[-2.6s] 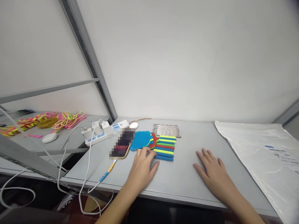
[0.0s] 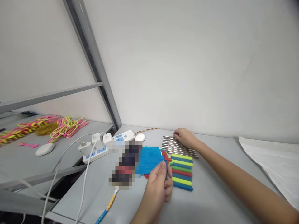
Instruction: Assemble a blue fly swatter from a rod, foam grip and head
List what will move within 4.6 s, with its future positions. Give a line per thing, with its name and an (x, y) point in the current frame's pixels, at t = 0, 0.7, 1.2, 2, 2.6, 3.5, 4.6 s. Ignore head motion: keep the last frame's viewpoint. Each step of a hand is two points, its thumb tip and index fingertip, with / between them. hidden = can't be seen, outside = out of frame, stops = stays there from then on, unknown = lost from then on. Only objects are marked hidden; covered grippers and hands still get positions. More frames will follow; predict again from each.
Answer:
blue foam grip: (166, 166) (165, 166) (175, 172) (198, 194) (198, 194) (196, 192) (179, 192)
telescopic metal rod: (180, 138) (175, 136) (200, 148) (225, 172) (224, 172) (214, 178) (207, 177)
left hand: (163, 159)/(169, 173) (162, 157)/(169, 173) (182, 172)/(182, 174) (204, 201)/(202, 201) (203, 200)/(200, 200) (202, 199)/(200, 197) (150, 160)/(174, 168)
right hand: (175, 134)/(175, 137) (173, 134)/(173, 135) (203, 146)/(201, 141) (241, 163)/(236, 164) (238, 164)/(232, 164) (219, 172)/(215, 175) (210, 173)/(208, 177)

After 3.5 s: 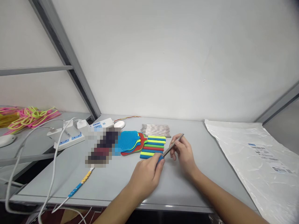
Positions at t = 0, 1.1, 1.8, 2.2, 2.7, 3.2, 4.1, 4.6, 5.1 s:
blue foam grip: (160, 159) (144, 159) (146, 159) (159, 153) (161, 163) (162, 162) (176, 179) (172, 164) (169, 154)
telescopic metal rod: (173, 145) (168, 145) (168, 147) (175, 140) (173, 143) (172, 142) (151, 160) (156, 142) (154, 148)
left hand: (163, 162)/(164, 163) (119, 136)/(141, 141) (120, 137)/(143, 143) (154, 149)/(156, 154) (156, 174)/(147, 187) (157, 171)/(154, 189) (139, 153)/(144, 164) (141, 134)/(145, 136) (136, 155)/(137, 133)
right hand: (175, 139)/(174, 143) (170, 141)/(168, 146) (166, 143)/(164, 148) (176, 135)/(171, 141) (173, 135)/(170, 146) (172, 137)/(168, 145) (159, 166)/(160, 182) (164, 151)/(159, 149) (163, 154)/(158, 150)

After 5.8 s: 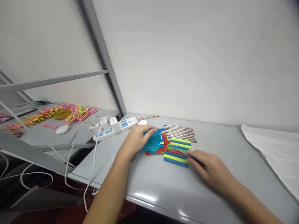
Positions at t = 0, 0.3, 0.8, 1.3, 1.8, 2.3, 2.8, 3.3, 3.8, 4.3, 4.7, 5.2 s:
blue foam grip: (200, 163) hidden hidden hidden hidden hidden (205, 168) (210, 180) (210, 181) (213, 186) (217, 189) (223, 192)
telescopic metal rod: (179, 151) (183, 147) (183, 152) (183, 155) (185, 148) (181, 152) (188, 157) (192, 163) (185, 158) (195, 161) (175, 159) (174, 149)
blue mesh swatter head: (152, 142) (155, 146) (156, 157) (158, 159) (158, 135) (157, 137) (160, 138) (164, 137) (145, 122) (162, 121) (123, 112) (124, 109)
left hand: (156, 130)/(158, 131) (155, 126)/(155, 131) (166, 136)/(162, 147) (172, 140)/(171, 142) (149, 143)/(170, 132) (167, 139)/(176, 136) (176, 143)/(188, 145) (180, 148)/(198, 156) (163, 134)/(173, 141) (187, 146)/(200, 156) (150, 127)/(156, 137) (173, 144)/(186, 152)
right hand: (191, 160)/(184, 154) (198, 155)/(190, 149) (198, 158)/(190, 151) (198, 159)/(190, 154) (197, 156)/(189, 150) (191, 161)/(184, 159) (192, 164)/(185, 158) (202, 178)/(197, 172) (208, 185)/(201, 179) (206, 182)/(207, 191) (211, 194)/(219, 215) (206, 182)/(205, 191)

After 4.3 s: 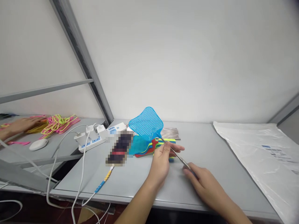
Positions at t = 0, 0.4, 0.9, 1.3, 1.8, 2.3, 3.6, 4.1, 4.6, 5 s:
blue foam grip: (192, 172) (193, 172) (195, 173) hidden hidden hidden (233, 162) (220, 148) (211, 151) (207, 154)
telescopic metal rod: (177, 154) (160, 154) (159, 146) (161, 149) (159, 144) (155, 145) (141, 126) (146, 122) (139, 123) (143, 124)
blue mesh swatter head: (147, 124) (115, 118) (117, 115) (112, 116) (100, 107) (83, 101) (63, 91) (77, 96) (87, 100) (89, 96)
left hand: (169, 142)/(179, 149) (137, 130)/(143, 138) (157, 141)/(168, 146) (154, 140)/(163, 147) (180, 157)/(187, 161) (156, 144)/(164, 148) (155, 126)/(161, 131) (156, 122)/(162, 125) (155, 125)/(159, 128) (169, 132)/(173, 135)
right hand: (187, 170)/(188, 177) (188, 176)/(195, 191) (184, 167)/(184, 176) (193, 175)/(194, 184) (195, 175)/(197, 184) (205, 183)/(206, 189) (209, 155)/(213, 159) (215, 147)/(215, 150) (210, 151)/(209, 154) (206, 155)/(207, 159)

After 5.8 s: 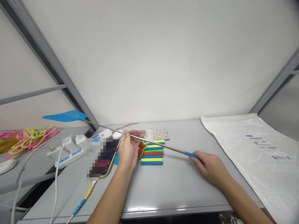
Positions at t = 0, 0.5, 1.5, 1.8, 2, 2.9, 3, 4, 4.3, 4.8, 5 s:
blue foam grip: (193, 156) (196, 157) (195, 160) (200, 159) (198, 161) (187, 165) (187, 165) (195, 171) (202, 154) (201, 156) (200, 156)
telescopic metal rod: (135, 137) (141, 137) (151, 146) (158, 147) (170, 150) (173, 157) (173, 157) (189, 146) (192, 141) (192, 141) hidden
blue mesh swatter head: (66, 116) (74, 114) (98, 130) (104, 130) (129, 135) (151, 140) (150, 142) (181, 119) (179, 123) (187, 129) (186, 128)
left hand: (128, 130)/(137, 132) (144, 134)/(150, 137) (122, 133)/(133, 132) (131, 134)/(140, 137) (157, 142)/(167, 141) (155, 146)/(163, 144) (157, 148)/(167, 147) (163, 148)/(170, 149) (146, 150)/(150, 147) (137, 155)/(138, 147) (136, 154)/(138, 146)
right hand: (192, 158)/(196, 162) (194, 159)/(200, 163) (192, 163)/(198, 167) (195, 163)/(201, 166) (195, 163)/(201, 168) (187, 167)/(193, 172) (184, 167)/(190, 173) (191, 157)/(191, 161) (198, 151)/(199, 148) (194, 145)/(197, 148) (179, 137)/(180, 136)

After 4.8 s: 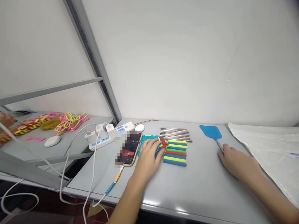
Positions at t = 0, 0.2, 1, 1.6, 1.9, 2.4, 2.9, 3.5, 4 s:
telescopic metal rod: hidden hidden (173, 128) (184, 118) (205, 138) (210, 141) (213, 142) (201, 134) (199, 136)
blue foam grip: (175, 163) (175, 163) (175, 163) (175, 163) (175, 163) (185, 170) (175, 159) (190, 164) (189, 164)
left hand: (163, 150)/(164, 143) (162, 149)/(163, 141) (163, 150)/(164, 144) (167, 157)/(168, 157) (173, 165)/(174, 163) (175, 170)/(177, 170) (179, 154)/(172, 158) (196, 163)/(187, 171) (196, 165)/(188, 171)
right hand: (222, 151)/(225, 154) (206, 139)/(206, 139) (177, 128)/(178, 131) (188, 124)/(186, 127) (200, 143)/(204, 154) (203, 143)/(198, 154) (210, 140)/(202, 152) (192, 139)/(195, 152) (188, 143)/(193, 157)

